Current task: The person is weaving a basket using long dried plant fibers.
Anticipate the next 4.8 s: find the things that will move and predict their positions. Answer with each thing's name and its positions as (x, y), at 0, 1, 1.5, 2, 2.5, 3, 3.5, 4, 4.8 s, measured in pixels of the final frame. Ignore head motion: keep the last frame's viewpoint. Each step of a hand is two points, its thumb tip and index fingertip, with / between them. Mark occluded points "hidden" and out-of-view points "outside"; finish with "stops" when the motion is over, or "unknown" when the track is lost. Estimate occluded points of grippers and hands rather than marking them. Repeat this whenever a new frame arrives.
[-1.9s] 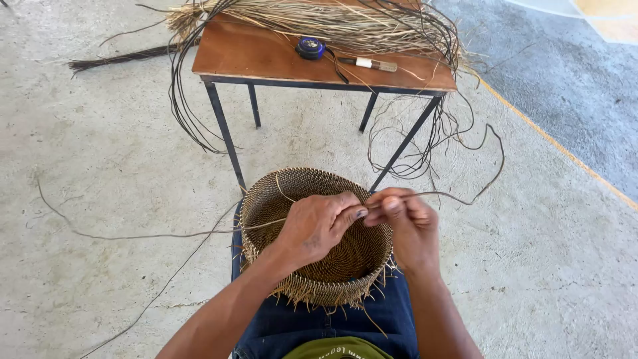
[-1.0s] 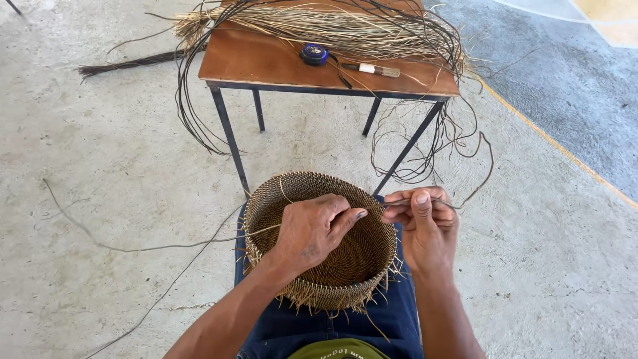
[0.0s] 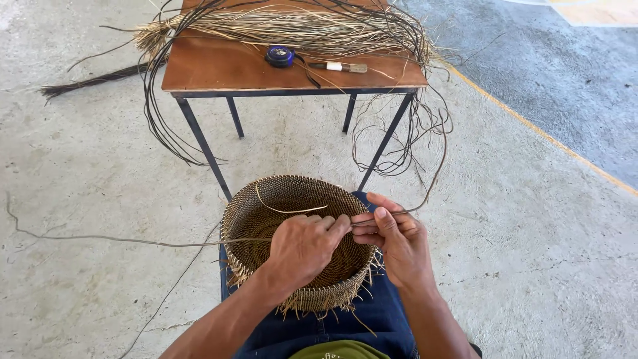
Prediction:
long brown fiber strand: (255, 239) (215, 259) (208, 266) (197, 289) (194, 311) (185, 325) (184, 325) (181, 329) (186, 332)
left hand: (337, 235)/(343, 217) (319, 251)/(313, 242) (308, 253)/(309, 248) (298, 256)/(298, 257) (313, 240)/(317, 229) (309, 240)/(309, 238) (308, 243)/(309, 240) (308, 250)/(308, 249) (316, 267)/(316, 269)
right hand: (382, 210)/(367, 199) (356, 216)/(340, 203) (374, 207)/(355, 191) (373, 202)/(363, 176) (343, 207)/(334, 182) (349, 205)/(339, 182) (357, 202)/(341, 182) (365, 204)/(346, 186) (386, 210)/(365, 207)

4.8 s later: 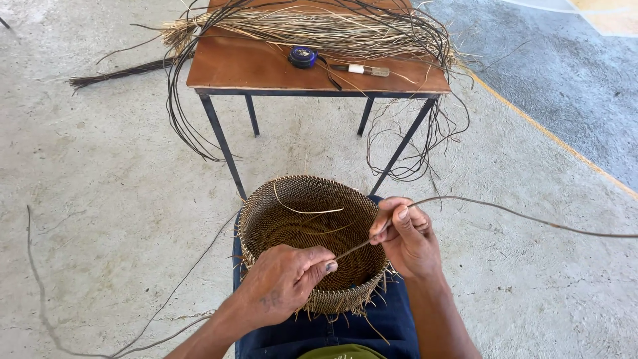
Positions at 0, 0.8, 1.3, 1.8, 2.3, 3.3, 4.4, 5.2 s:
long brown fiber strand: (204, 318) (242, 295) (265, 281) (251, 275) (234, 260) (249, 290) (340, 238) (364, 260)
left hand: (332, 263)/(332, 266) (361, 253)/(358, 257) (365, 250)/(363, 244) (344, 252)/(342, 238) (323, 248)/(319, 232) (344, 248)/(344, 230) (325, 252)/(324, 252) (354, 268)/(362, 258)
right hand: (404, 211)/(384, 207) (418, 205)/(396, 206) (386, 222)/(378, 211) (390, 215)/(377, 202) (395, 211)/(379, 198) (376, 218)/(363, 209) (431, 194)/(415, 184) (396, 225)/(381, 245)

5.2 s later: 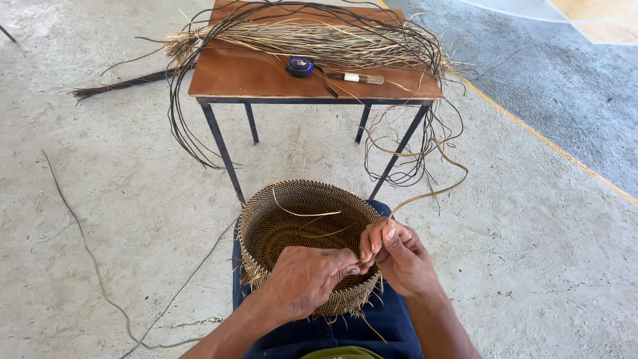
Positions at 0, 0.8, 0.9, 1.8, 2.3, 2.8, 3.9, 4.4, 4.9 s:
long brown fiber strand: (361, 262) (363, 232) (362, 232) (360, 233) (359, 230) (358, 227) (354, 229) (348, 230) (347, 234)
left hand: (351, 270)/(358, 261) (359, 244)/(355, 231) (356, 244)/(352, 232) (357, 240)/(360, 232) (354, 239)/(359, 233) (352, 240)/(351, 227) (349, 237)/(356, 240) (345, 238)/(352, 247) (342, 242)/(350, 253)
right hand: (392, 228)/(377, 248) (391, 211)/(381, 204) (390, 212)/(378, 200) (372, 221)/(366, 202) (369, 217)/(362, 209) (368, 215)/(362, 205) (368, 214)/(360, 204) (368, 211)/(360, 192) (370, 206)/(362, 186)

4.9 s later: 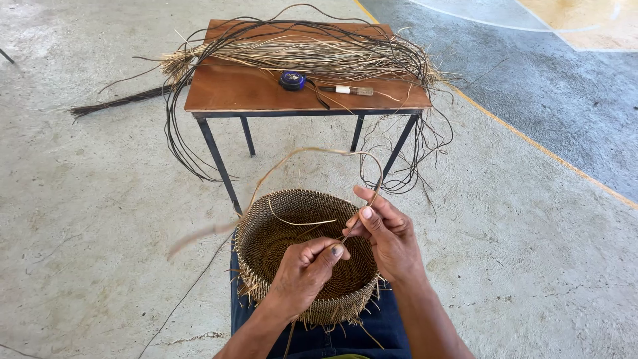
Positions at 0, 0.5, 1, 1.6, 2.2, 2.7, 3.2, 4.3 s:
long brown fiber strand: (344, 240) (343, 242) (338, 249) (332, 254) (346, 270) (332, 253) (334, 254) (340, 266)
left hand: (339, 249)/(348, 259) (336, 250)/(346, 264) (328, 258)/(338, 274) (322, 267)/(329, 279) (332, 276)/(346, 291) (321, 260)/(334, 275) (319, 263)/(332, 278) (325, 273)/(336, 292)
right hand: (365, 212)/(357, 193) (370, 208)/(357, 192) (375, 205)/(362, 195) (370, 204)/(359, 206) (363, 261)/(335, 214) (342, 238)/(335, 206) (348, 227)/(342, 202) (372, 210)/(363, 203)

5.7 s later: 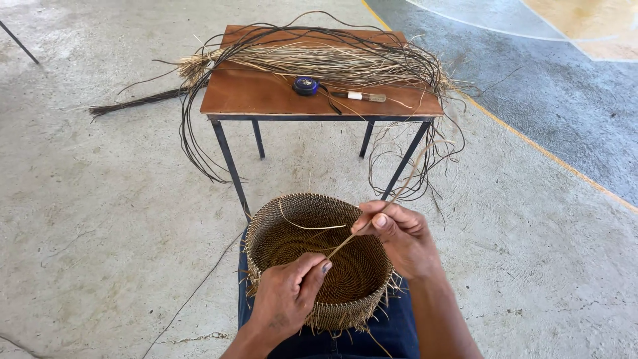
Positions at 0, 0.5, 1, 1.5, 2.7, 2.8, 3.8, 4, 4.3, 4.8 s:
long brown fiber strand: (334, 251) (339, 258) (330, 258) (269, 219) (295, 195) (297, 190) (347, 215) (352, 219) (354, 221) (354, 229)
knife with white-taped handle: (359, 96) (359, 96) (359, 96) (358, 98) (374, 62) (374, 62) (358, 198) (373, 199) (366, 212) (368, 216)
left hand: (325, 267)/(326, 264) (332, 269)/(333, 266) (319, 273)/(322, 279) (262, 226)/(277, 232) (294, 191)/(306, 202) (294, 189)/(311, 198) (343, 223)/(348, 230) (343, 230)/(349, 232) (350, 227)/(352, 228) (350, 236)/(356, 236)
right hand: (380, 220)/(367, 209) (370, 228)/(354, 220) (368, 213)/(353, 216) (364, 95)/(357, 91) (376, 75)/(375, 54) (376, 73)/(372, 61) (362, 208)/(363, 194) (376, 210)/(379, 195) (367, 221)/(368, 207) (370, 226)/(370, 211)

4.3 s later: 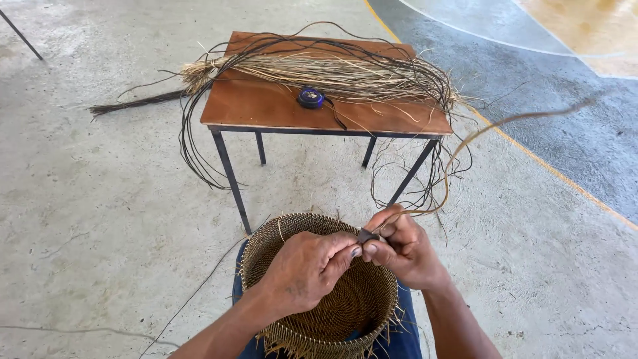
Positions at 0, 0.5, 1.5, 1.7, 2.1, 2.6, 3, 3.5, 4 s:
long brown fiber strand: (357, 244) (357, 252) (229, 312) (195, 317) (52, 164) (97, 242) (76, 195) (81, 213) (69, 267)
round woven basket: (319, 285) (319, 285) (319, 285) (319, 285) (319, 285) (310, 279) (301, 282) (309, 292) (306, 298)
knife with white-taped handle: (371, 238) (373, 244) (363, 134) (362, 117) (365, 106) stops
left hand: (353, 252)/(355, 252) (352, 262)/(359, 261) (269, 241)/(286, 240) (193, 239)/(211, 236) (36, 168)/(84, 161) (244, 203)/(250, 204) (259, 201)/(268, 196) (282, 223)/(289, 218) (278, 233)/(284, 222)
right hand: (370, 244)/(372, 228) (374, 249)/(374, 233) (367, 136)/(366, 133) (359, 113)/(356, 114) (356, 127)/(361, 112) (292, 218)/(286, 209) (313, 216)/(308, 206) (326, 233)/(323, 223) (324, 235)/(320, 224)

